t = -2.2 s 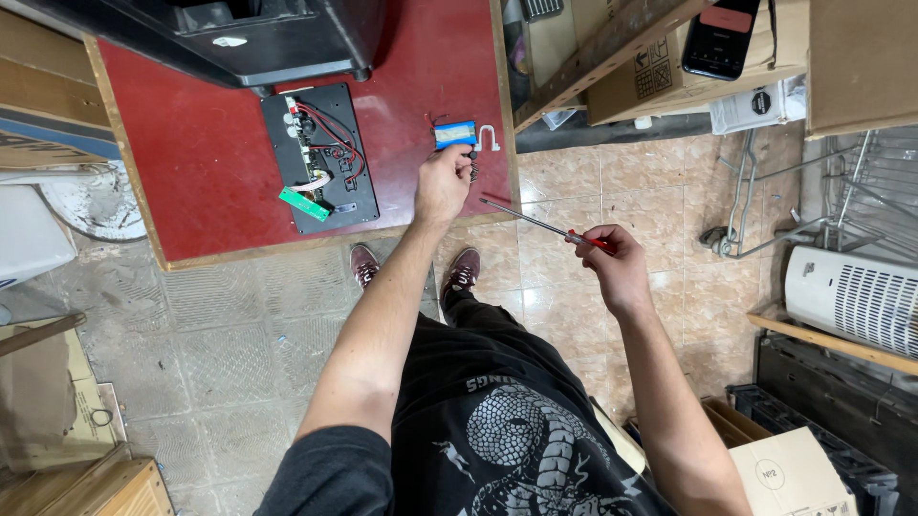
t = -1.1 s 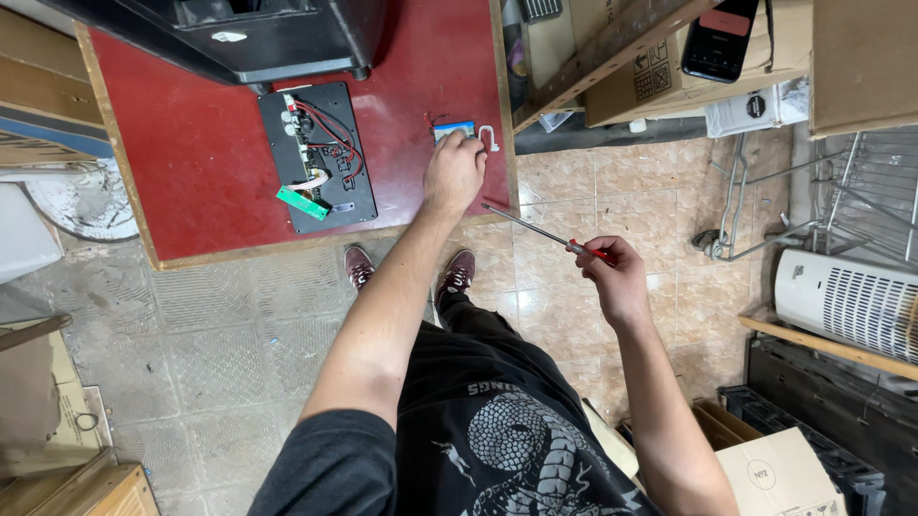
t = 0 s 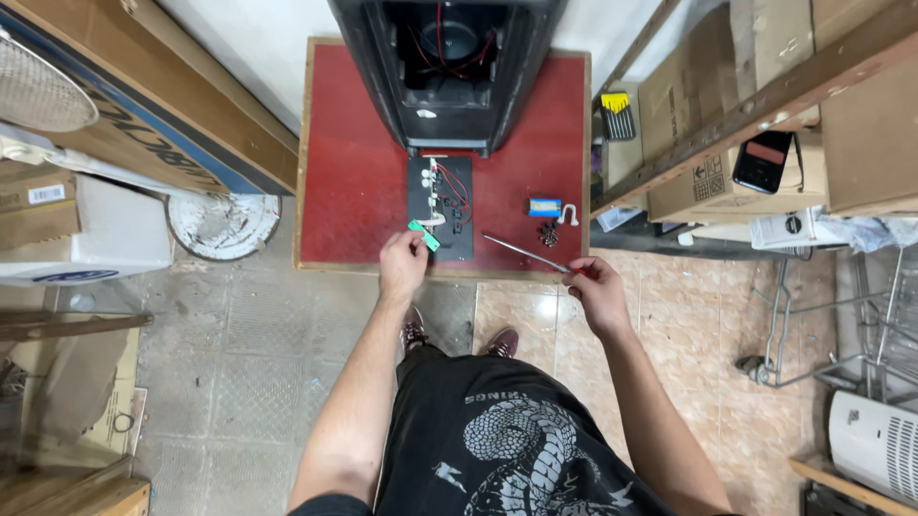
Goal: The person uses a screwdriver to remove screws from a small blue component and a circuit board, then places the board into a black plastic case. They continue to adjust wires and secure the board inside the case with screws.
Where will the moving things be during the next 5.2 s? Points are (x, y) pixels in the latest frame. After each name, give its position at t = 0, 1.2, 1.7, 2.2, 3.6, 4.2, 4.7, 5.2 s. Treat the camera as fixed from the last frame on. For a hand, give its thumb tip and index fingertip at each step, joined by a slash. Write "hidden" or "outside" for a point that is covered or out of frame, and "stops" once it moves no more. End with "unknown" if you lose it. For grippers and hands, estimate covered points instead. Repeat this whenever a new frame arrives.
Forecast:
red-handled screwdriver: (538, 258) (513, 283) (490, 285) (510, 290) (506, 250) (498, 245) stops
black panel with circuit board and wires: (440, 206) (440, 206) (440, 206) (440, 209) (449, 190) (456, 186) stops
left hand: (422, 244)/(422, 235) (442, 230)/(447, 224) (421, 257)/(428, 244) (433, 260)/(433, 255) (441, 210)/(448, 192) (439, 204)/(446, 193) stops
right hand: (563, 277)/(572, 266) (526, 307)/(536, 302) (505, 310)/(515, 305) (521, 312)/(531, 308) (529, 272)/(537, 264) (519, 269)/(528, 261) stops

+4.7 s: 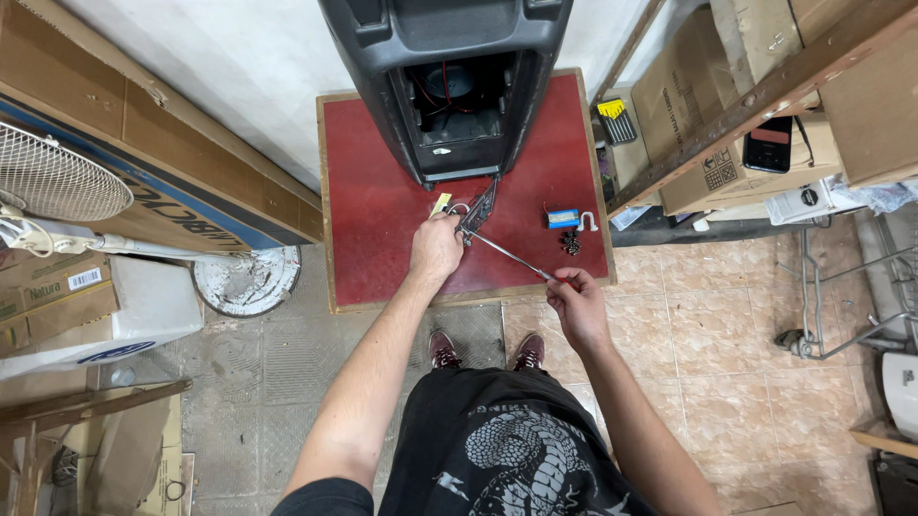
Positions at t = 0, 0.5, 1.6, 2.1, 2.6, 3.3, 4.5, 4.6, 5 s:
red-handled screwdriver: (525, 264) (527, 264) (550, 186) (541, 185) stops
black panel with circuit board and wires: (473, 215) (476, 213) (476, 109) (473, 109) (470, 112) (472, 109) stops
left hand: (460, 234)/(463, 227) (460, 235)/(463, 229) (460, 151)/(464, 134) (457, 149)/(460, 135) stops
right hand: (549, 283)/(555, 273) (550, 281)/(558, 273) (587, 212)/(594, 198) (590, 204)/(573, 198) (573, 215)/(586, 180) (595, 202)/(576, 201) (608, 187)/(582, 191) (588, 197)/(587, 189) (584, 199)/(572, 189)

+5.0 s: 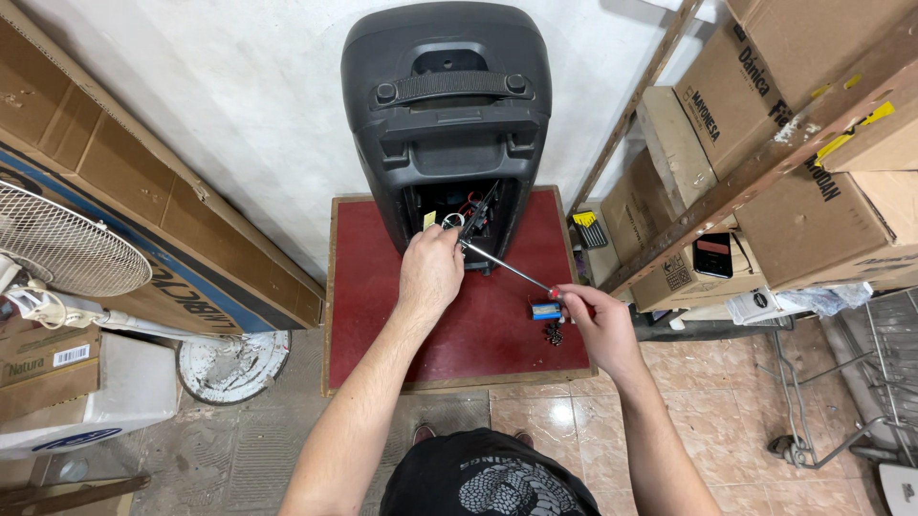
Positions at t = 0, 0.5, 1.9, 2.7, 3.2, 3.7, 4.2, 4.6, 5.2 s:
red-handled screwdriver: (531, 280) (531, 281) (527, 280) (532, 278) (532, 279) (543, 272) (542, 275) (542, 275) (567, 284)
black panel with circuit board and wires: (475, 216) (475, 218) (475, 217) (475, 217) (475, 218) (476, 216) (476, 217) (474, 217) (464, 233)
left hand: (457, 248)/(460, 238) (457, 247)/(458, 240) (459, 249)/(460, 242) (457, 248)/(459, 240) (458, 249)/(458, 244) (459, 248)/(459, 241) (458, 249)/(460, 238) (457, 249)/(459, 237) (444, 261)/(448, 248)
right hand: (566, 295)/(556, 286) (553, 306)/(557, 286) (554, 303)/(553, 285) (551, 308)/(561, 278) (555, 300)/(555, 282) (572, 287)/(583, 266) (571, 296)/(578, 279) (572, 297)/(581, 281) (599, 306)/(610, 293)

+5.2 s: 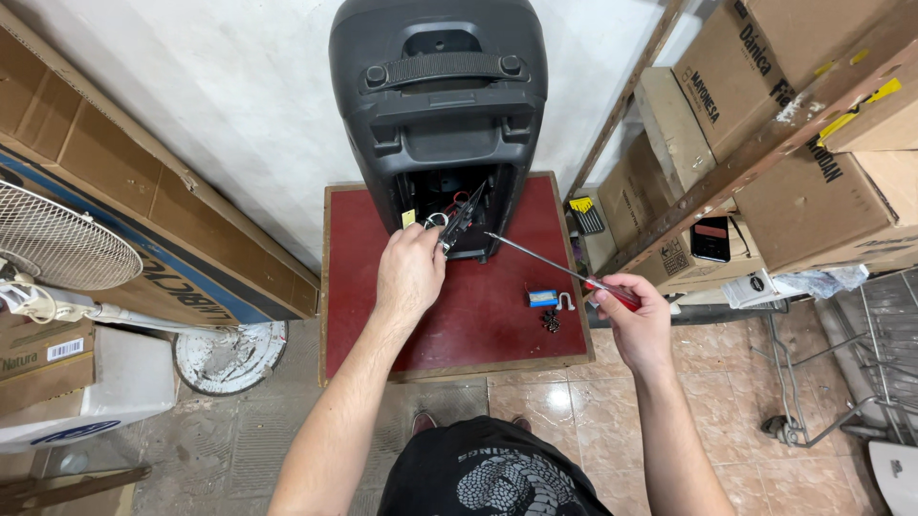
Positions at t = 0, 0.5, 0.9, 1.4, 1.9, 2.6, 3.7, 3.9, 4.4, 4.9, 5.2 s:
red-handled screwdriver: (564, 269) (577, 287) (562, 313) (548, 329) (520, 333) (487, 345) (579, 341) (599, 344) (612, 347) (612, 344) (618, 359)
black panel with circuit board and wires: (459, 219) (456, 283) (449, 295) (447, 309) stops
left hand: (439, 248)/(443, 234) (444, 306)/(451, 296) (440, 317)/(446, 309) (449, 349)/(453, 344) (445, 361)/(446, 352) (360, 347)/(357, 338) (500, 319)/(502, 313) (540, 329)/(542, 322) (560, 325)/(562, 317) (544, 310)/(550, 306) (557, 304)/(558, 300)
right hand: (596, 292)/(607, 278) (608, 307)/(617, 295) (591, 332)/(598, 322) (573, 343)/(579, 334) (544, 343)/(549, 334) (506, 353)/(512, 342) (602, 361)/(608, 358) (620, 363)/(626, 362) (634, 367)/(641, 366) (632, 361)/(637, 360) (638, 377)/(644, 375)

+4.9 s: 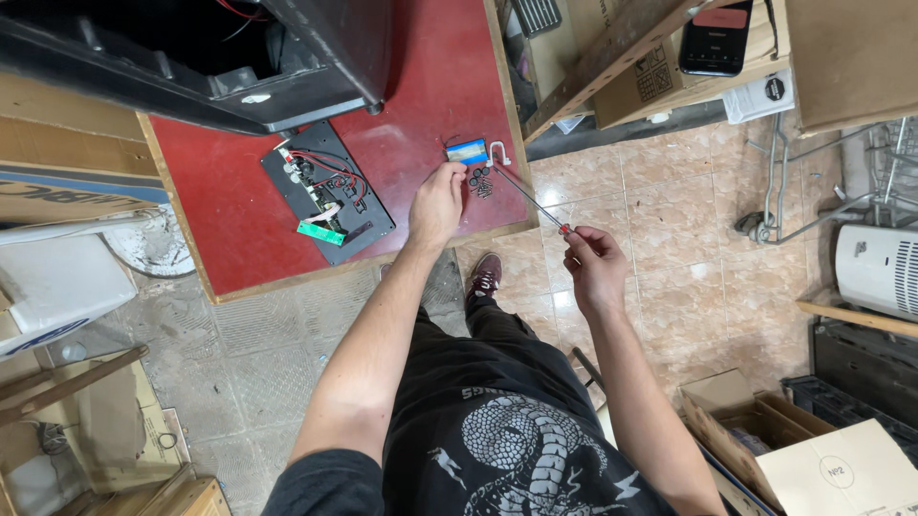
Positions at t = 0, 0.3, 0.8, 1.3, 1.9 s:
red-handled screwdriver: (545, 212) (553, 229) (555, 229) (555, 229) (455, 223)
left hand: (456, 176)/(464, 169) (477, 162)/(477, 156) (492, 160)/(493, 147) (489, 153)/(495, 141) (368, 204)/(359, 200)
right hand: (568, 234)/(576, 230) (575, 252)/(584, 246) (581, 251)/(590, 247) (579, 250)/(588, 245) (474, 255)/(482, 240)

